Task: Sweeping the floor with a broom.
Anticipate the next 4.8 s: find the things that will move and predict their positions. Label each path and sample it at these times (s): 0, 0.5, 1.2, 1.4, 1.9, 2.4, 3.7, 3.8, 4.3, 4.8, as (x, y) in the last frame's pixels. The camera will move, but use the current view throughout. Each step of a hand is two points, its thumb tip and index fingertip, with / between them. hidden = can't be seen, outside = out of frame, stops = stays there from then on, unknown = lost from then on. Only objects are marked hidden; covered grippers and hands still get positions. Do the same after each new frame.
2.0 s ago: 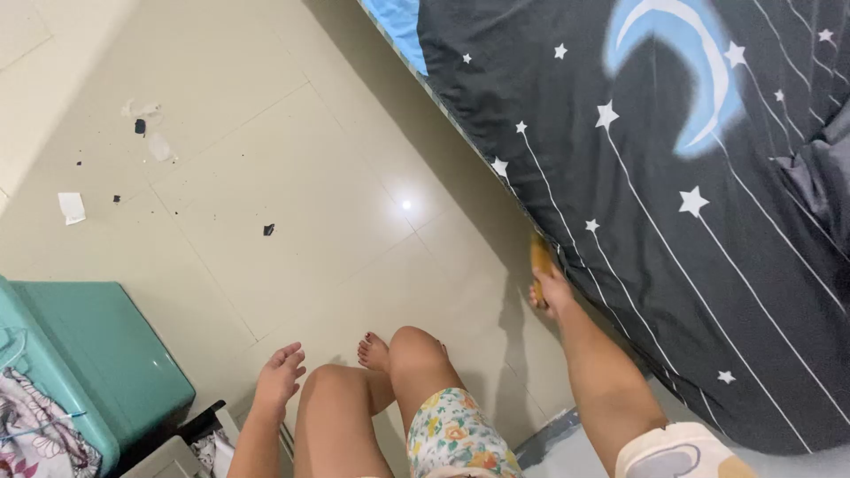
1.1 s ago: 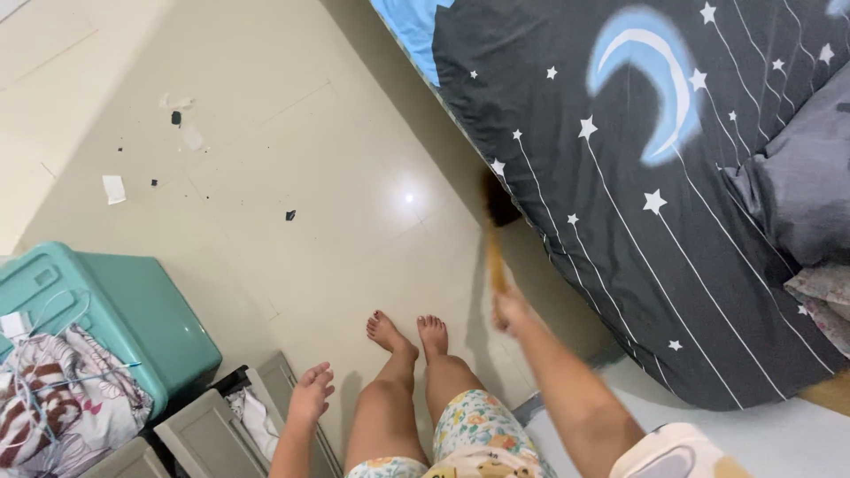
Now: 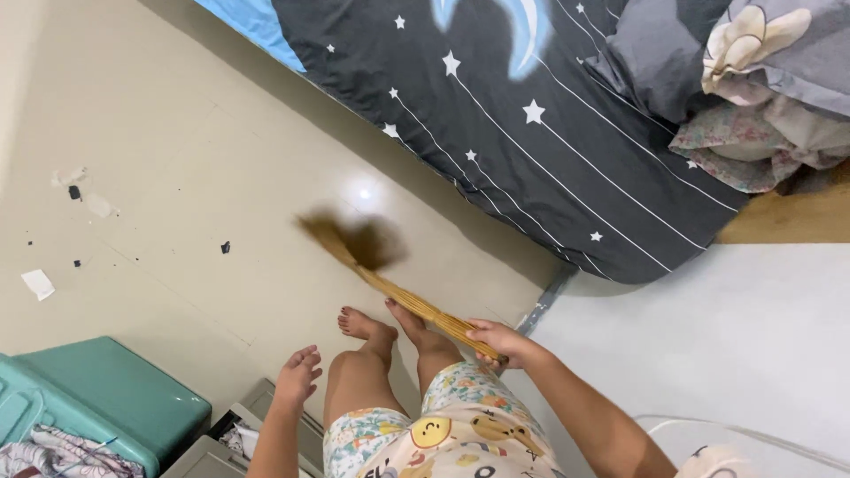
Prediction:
straw broom: (382, 284) (546, 297) (417, 276) (455, 367) (199, 328) (313, 319) (201, 153) (234, 175) (25, 226) (191, 245)
left hand: (317, 353)/(317, 347) (323, 367)/(323, 360) (243, 438)/(251, 427) (214, 471)/(221, 458) (210, 476)/(217, 464) (198, 477)/(207, 466) (150, 389)/(162, 384) (151, 387)/(164, 382) (155, 400)/(168, 389) (134, 416)/(146, 408)
right hand: (469, 334)/(461, 323) (539, 336)/(538, 340) (476, 384)/(482, 358) (455, 403)/(453, 412) (303, 372)/(298, 376) (334, 352)/(336, 353) (254, 218)/(264, 209) (268, 221)/(274, 222) (127, 232)/(133, 235) (221, 285)/(226, 285)

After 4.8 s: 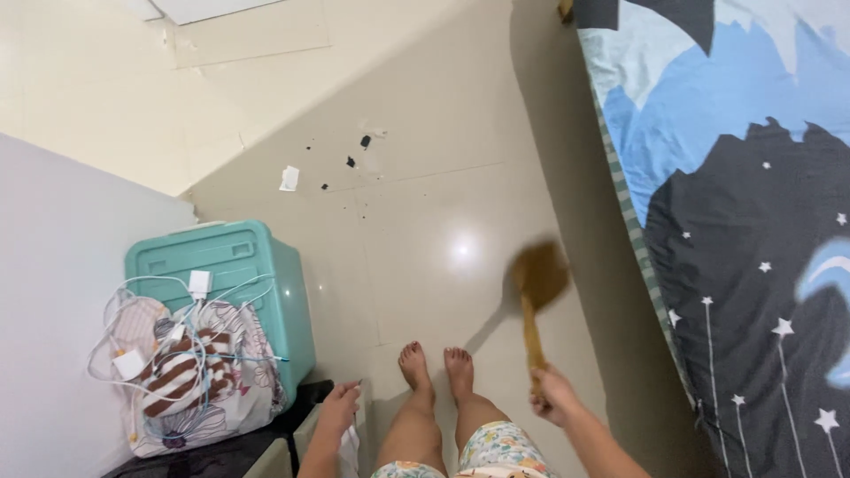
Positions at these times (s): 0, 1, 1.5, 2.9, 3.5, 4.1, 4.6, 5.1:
straw broom: (529, 316) (476, 234) (636, 387) (630, 303) (634, 293) (551, 169) (585, 171) (482, 212)
left hand: (359, 383)/(361, 379) (352, 368)/(353, 363) (438, 339)/(434, 335) (506, 253)/(499, 253) (474, 254)/(467, 253) (476, 263)/(470, 262) (440, 316)/(436, 317) (406, 319)/(401, 326)
right hand: (533, 366)/(533, 368) (530, 355)/(525, 361) (619, 441)/(607, 447) (620, 398)/(631, 384) (636, 289)/(626, 288) (572, 253)/(575, 249) (602, 275)/(613, 261) (525, 273)/(520, 267)

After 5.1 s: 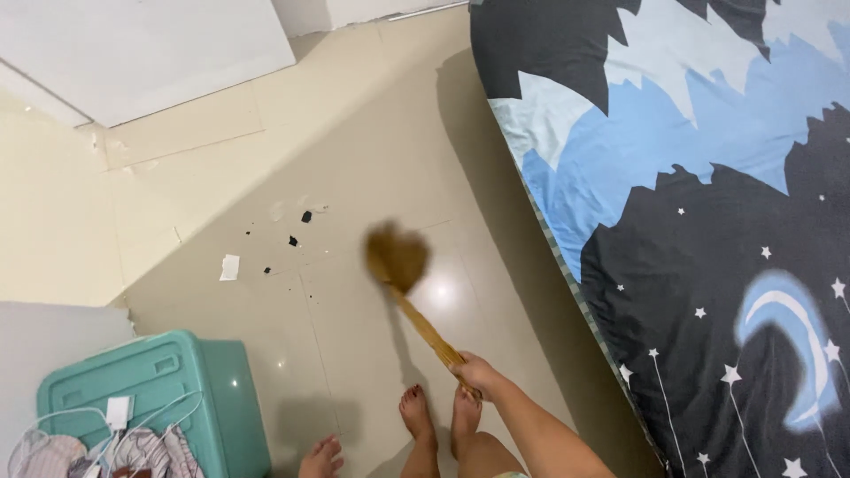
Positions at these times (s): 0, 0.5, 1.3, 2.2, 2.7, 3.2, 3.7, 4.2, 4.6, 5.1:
straw broom: (402, 303) (491, 261) (438, 316) (353, 306) (504, 306) (340, 227) (447, 107) (302, 150) (293, 122) (352, 225)
left hand: (337, 429)/(336, 434) (322, 409)/(324, 404) (331, 413)/(334, 406) (308, 447)/(311, 440) (284, 433)/(289, 429) (269, 350)/(274, 354) (263, 260)/(267, 267) (270, 289)/(276, 295) (264, 295)/(269, 300) (223, 357)/(229, 359)
right hand: (453, 366)/(450, 357) (533, 344)/(540, 326) (514, 407)/(515, 375) (441, 360)/(438, 351) (515, 349)/(518, 354) (417, 259)/(419, 254) (489, 155)/(497, 149) (344, 178)/(345, 180) (367, 167)/(372, 151) (380, 237)/(382, 246)

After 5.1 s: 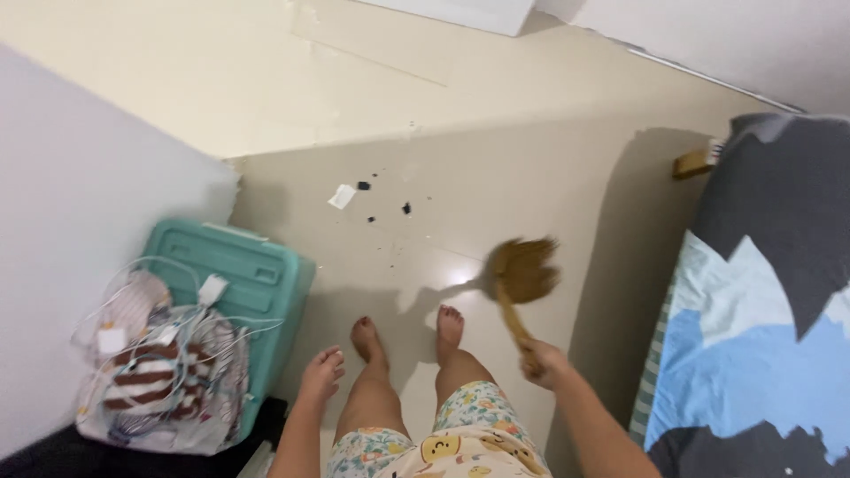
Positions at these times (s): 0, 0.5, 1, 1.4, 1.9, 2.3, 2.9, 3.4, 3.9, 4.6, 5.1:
straw broom: (506, 304) (344, 207) (429, 292) (335, 282) (247, 177) (259, 262) (260, 195) (239, 195) (399, 235) (336, 217) (494, 305)
white paper scrap: (341, 197) (341, 197) (341, 197) (341, 197) (256, 155) (208, 158) (218, 140) (314, 109) stops
black scrap: (406, 208) (406, 208) (406, 208) (406, 208) (133, 82) (251, 69) stops
black scrap: (363, 186) (363, 186) (363, 186) (363, 186) (207, 142) (208, 140) (214, 127) (304, 103) stops
left hand: (339, 355)/(337, 349) (261, 382)/(265, 376) (250, 372)/(256, 366) (239, 374)/(245, 369) (231, 387)/(237, 382) (238, 384)/(245, 378) (241, 389)/(246, 384) (245, 378)/(252, 372) (262, 359)/(269, 353) (269, 367)/(272, 361) (316, 345)/(317, 339)
right hand: (526, 339)/(522, 346) (386, 251)/(388, 254) (458, 376)/(469, 361) (355, 298)/(349, 308) (305, 244)/(306, 241) (366, 280)/(366, 278) (322, 240)/(327, 224) (328, 248)/(332, 227) (448, 341)/(462, 321) (398, 313)/(405, 300) (486, 361)/(493, 354)

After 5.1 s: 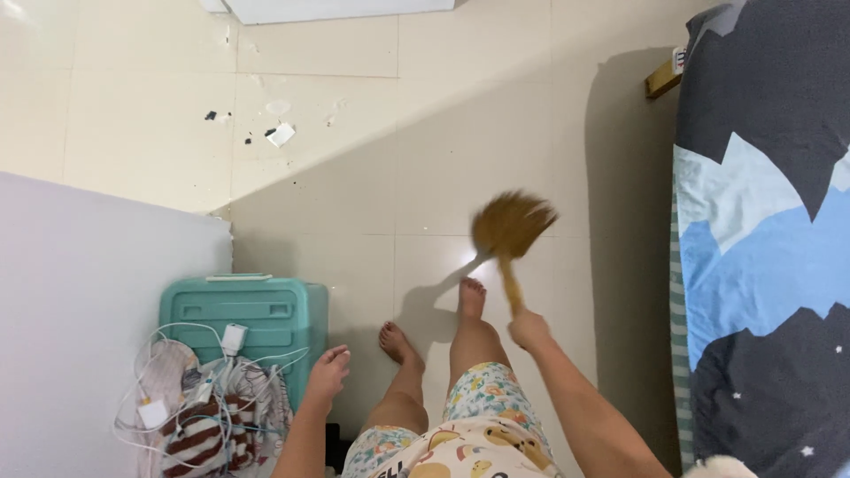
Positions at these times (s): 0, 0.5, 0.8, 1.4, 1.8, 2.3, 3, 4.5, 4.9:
straw broom: (506, 266) (432, 187) (550, 142) (512, 186) (485, 126) (676, 209) (494, 166) (389, 211) (516, 236)
left hand: (347, 352)/(347, 347) (417, 322)/(413, 321) (430, 305)/(428, 303) (437, 297)/(431, 296) (440, 288)/(436, 285) (451, 281)/(447, 279) (434, 308)/(429, 309) (310, 381)/(309, 377) (318, 364)/(320, 358)
right hand: (514, 321)/(518, 312) (513, 244)/(507, 227) (607, 238)/(614, 221) (540, 231)/(535, 235) (563, 200)/(553, 195) (687, 262)/(681, 264) (539, 205)/(530, 204) (448, 281)/(450, 262) (549, 343)/(562, 327)

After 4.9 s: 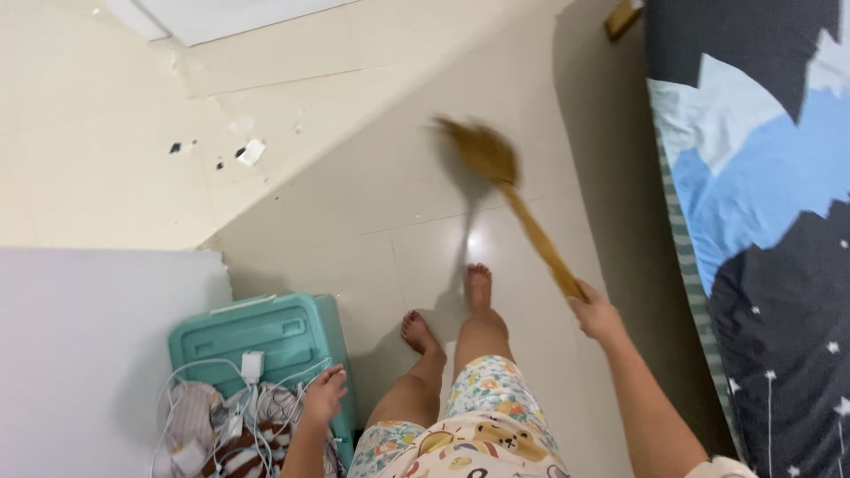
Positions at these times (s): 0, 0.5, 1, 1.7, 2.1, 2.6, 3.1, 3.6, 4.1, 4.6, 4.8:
straw broom: (514, 200) (513, 281) (515, 239) (431, 274) (473, 195) (416, 214) (409, 192) (387, 182) (363, 108) (405, 195) (325, 181)
left hand: (342, 371)/(342, 366) (340, 361)/(340, 356) (370, 354)/(370, 349) (364, 360)/(365, 355) (355, 352)/(356, 345) (334, 315)/(334, 312) (332, 290)/(333, 288) (294, 287)/(296, 285) (299, 284)/(302, 283) stops
right hand: (569, 300)/(578, 282) (552, 347)/(548, 334) (573, 350)/(578, 330) (495, 327)/(487, 333) (497, 285)/(498, 265) (446, 241)/(444, 251) (443, 214)/(449, 228) (418, 213)/(424, 222) (450, 187)/(456, 172) (425, 240)/(434, 244) (395, 231)/(400, 236)

